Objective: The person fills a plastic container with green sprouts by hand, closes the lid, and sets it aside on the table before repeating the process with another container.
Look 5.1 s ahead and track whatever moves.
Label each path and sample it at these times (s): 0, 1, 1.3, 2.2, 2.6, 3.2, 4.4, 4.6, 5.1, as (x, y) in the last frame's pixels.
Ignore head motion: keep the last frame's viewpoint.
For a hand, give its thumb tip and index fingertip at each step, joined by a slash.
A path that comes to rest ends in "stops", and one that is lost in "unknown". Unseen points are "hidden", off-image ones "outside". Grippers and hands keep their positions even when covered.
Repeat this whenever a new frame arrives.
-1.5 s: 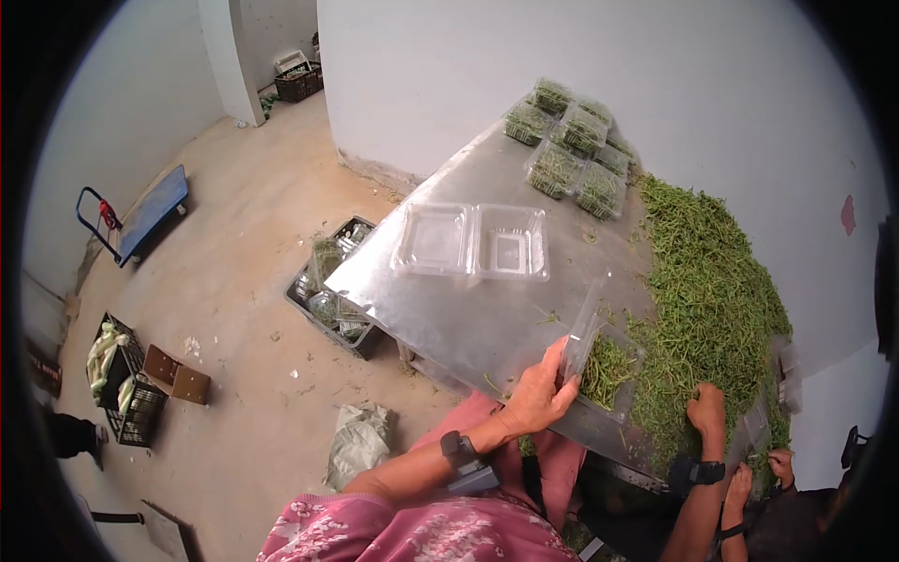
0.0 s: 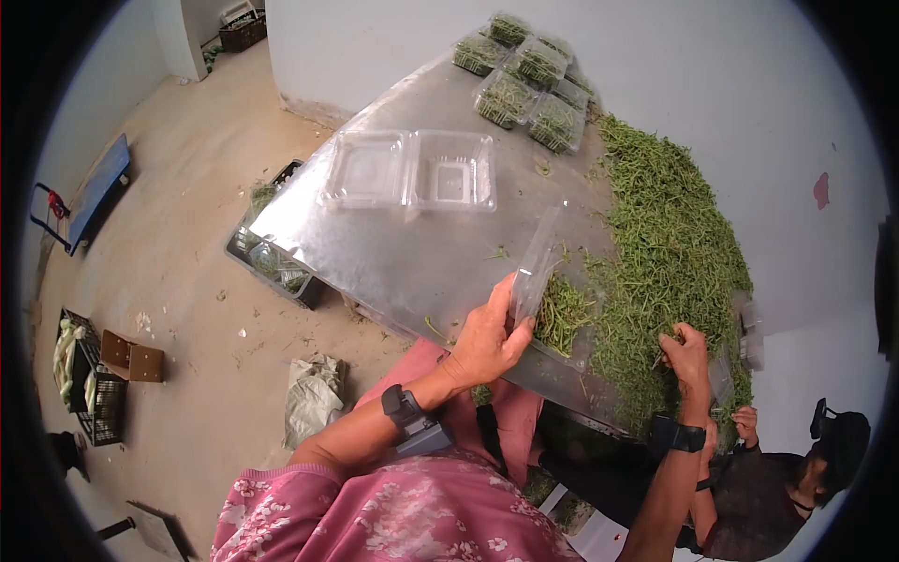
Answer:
clear plastic clamshell container with sprouts: (552, 302) (554, 300) (553, 297) (556, 300) (555, 293) (559, 297) (557, 298) (559, 298) (576, 300)
pinch of green sprouts: (664, 351) (583, 298) hidden hidden hidden hidden hidden hidden hidden
left hand: (528, 320)/(517, 271) (528, 321)/(519, 273) (528, 321)/(519, 275) (527, 321)/(519, 274) (527, 322)/(519, 273) (522, 320)/(512, 271) (517, 307)/(493, 255) (528, 312)/(509, 262) (581, 391)/(596, 361)
right hand: (662, 335)/(668, 340) (582, 325)/(598, 296) (566, 318)/(586, 304) (604, 324)/(618, 310) (572, 328)/(575, 321) (610, 329)/(624, 305) (592, 359)/(599, 342) stops

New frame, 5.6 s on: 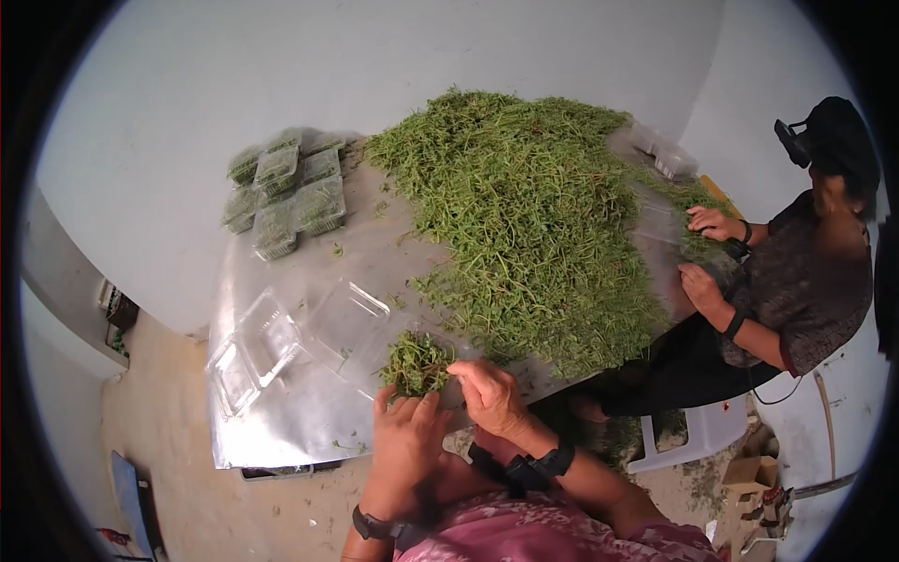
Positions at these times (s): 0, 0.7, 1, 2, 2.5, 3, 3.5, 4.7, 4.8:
clear plastic clamshell container with sprouts: (398, 351) (396, 359) (390, 367) (382, 367) (395, 362) (387, 368) (392, 364) stops
left hand: (446, 415)/(438, 394) (430, 425)/(425, 408) (431, 432)/(424, 420) (435, 432)/(411, 397) (433, 426)/(417, 398) (434, 438)/(405, 400) (431, 433)/(416, 422) (445, 429)/(409, 396) (446, 430)/(410, 396)
right hand: (466, 377)/(454, 366) (473, 381)/(450, 375) (439, 384)/(417, 382) (435, 379)/(417, 363) (435, 372)/(431, 373) (434, 404)/(424, 394) (436, 398)/(429, 394) (433, 397)/(416, 377) (431, 396)/(415, 378)

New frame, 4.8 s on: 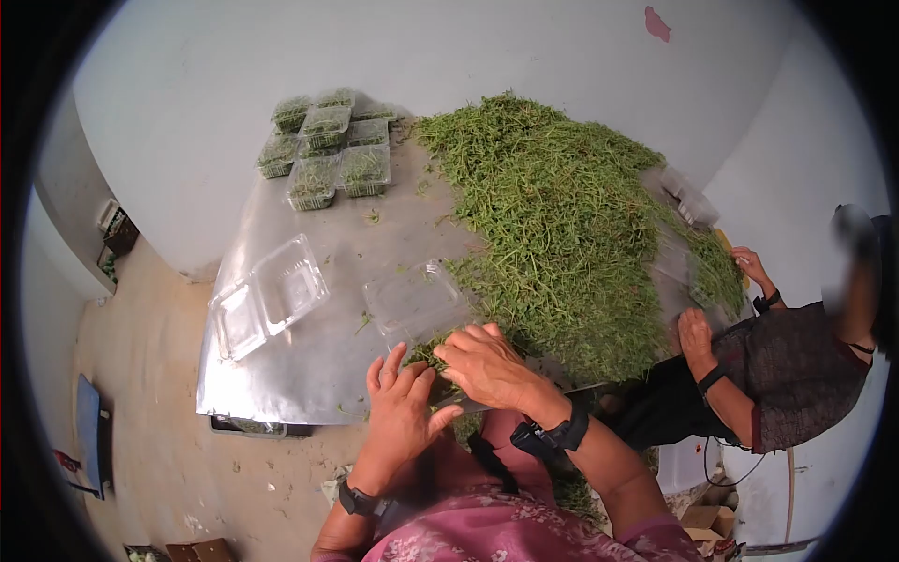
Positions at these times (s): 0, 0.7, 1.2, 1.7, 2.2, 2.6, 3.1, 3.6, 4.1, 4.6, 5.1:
pinch of green sprouts: hidden hidden hidden hidden hidden hidden hidden (537, 272) (510, 289) (441, 345) hidden
left hand: (463, 409)/(432, 371) (464, 406)/(436, 372) (463, 407)/(435, 379) (459, 410)/(432, 387) (461, 405)/(447, 363) (437, 407)/(437, 376) (432, 406)/(432, 380) (434, 408)/(432, 382) (441, 432)/(415, 373) (441, 426)/(410, 364) (430, 409)/(431, 376)
right hand: (451, 374)/(439, 353) (454, 366)/(452, 354) (455, 367)/(447, 358) (450, 370)/(458, 369) (459, 365)/(456, 360) (449, 369)/(438, 349) (523, 278)/(543, 260) (536, 279)/(538, 273) (505, 292)/(502, 284) (450, 355)/(442, 339) (500, 301)/(507, 298)

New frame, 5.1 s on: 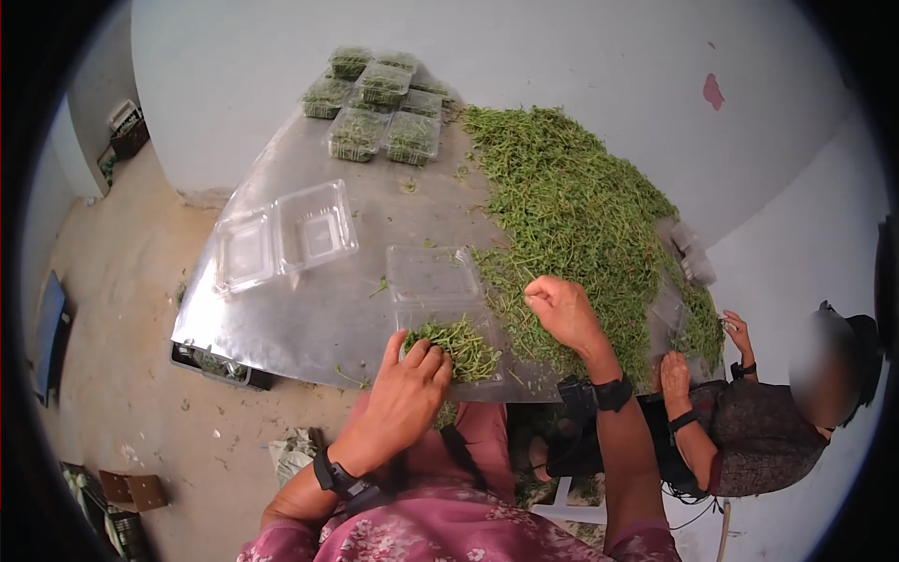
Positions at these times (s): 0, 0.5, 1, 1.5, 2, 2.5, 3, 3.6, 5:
pinch of green sprouts: hidden (551, 289) (561, 282) (452, 327) hidden hidden hidden hidden hidden
pinch of green sprouts: hidden hidden hidden hidden hidden (550, 307) (537, 290) (536, 285) hidden
left hand: (438, 389)/(447, 356) (441, 389)/(446, 357) (455, 409)/(439, 340) (452, 415)/(418, 334) (464, 399)/(441, 355) (448, 381)/(427, 327) (400, 308)/(385, 288) (419, 323)/(401, 289) (400, 322)/(396, 287)
right hand: (527, 300)/(533, 299) (557, 298)/(565, 298) (565, 290)/(568, 288) (467, 332)/(467, 317) (460, 346)/(453, 345) (551, 310)/(555, 304) (540, 303)/(552, 302) (540, 296)/(550, 297) (557, 265)/(557, 227)

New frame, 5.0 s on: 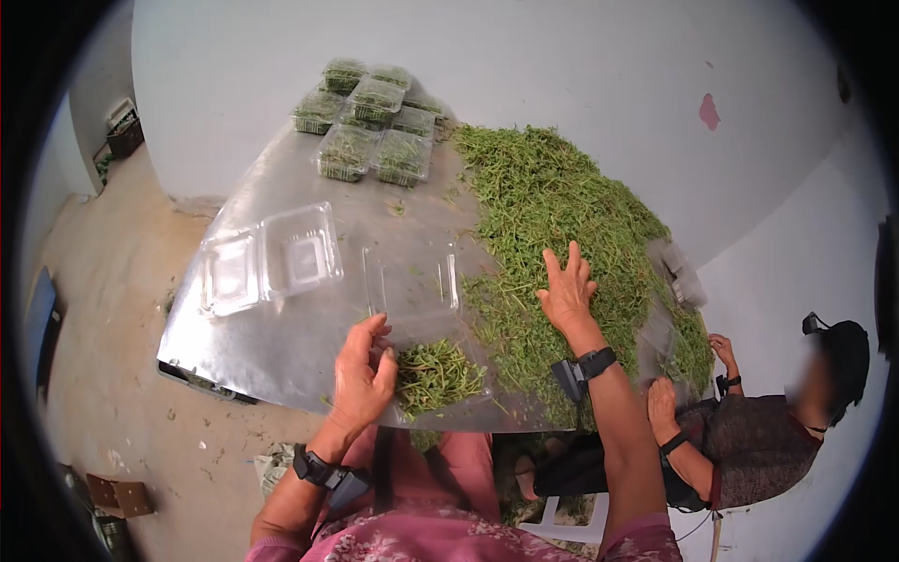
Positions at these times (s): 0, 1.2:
right hand: (546, 293)/(548, 254) (558, 333)/(558, 298)

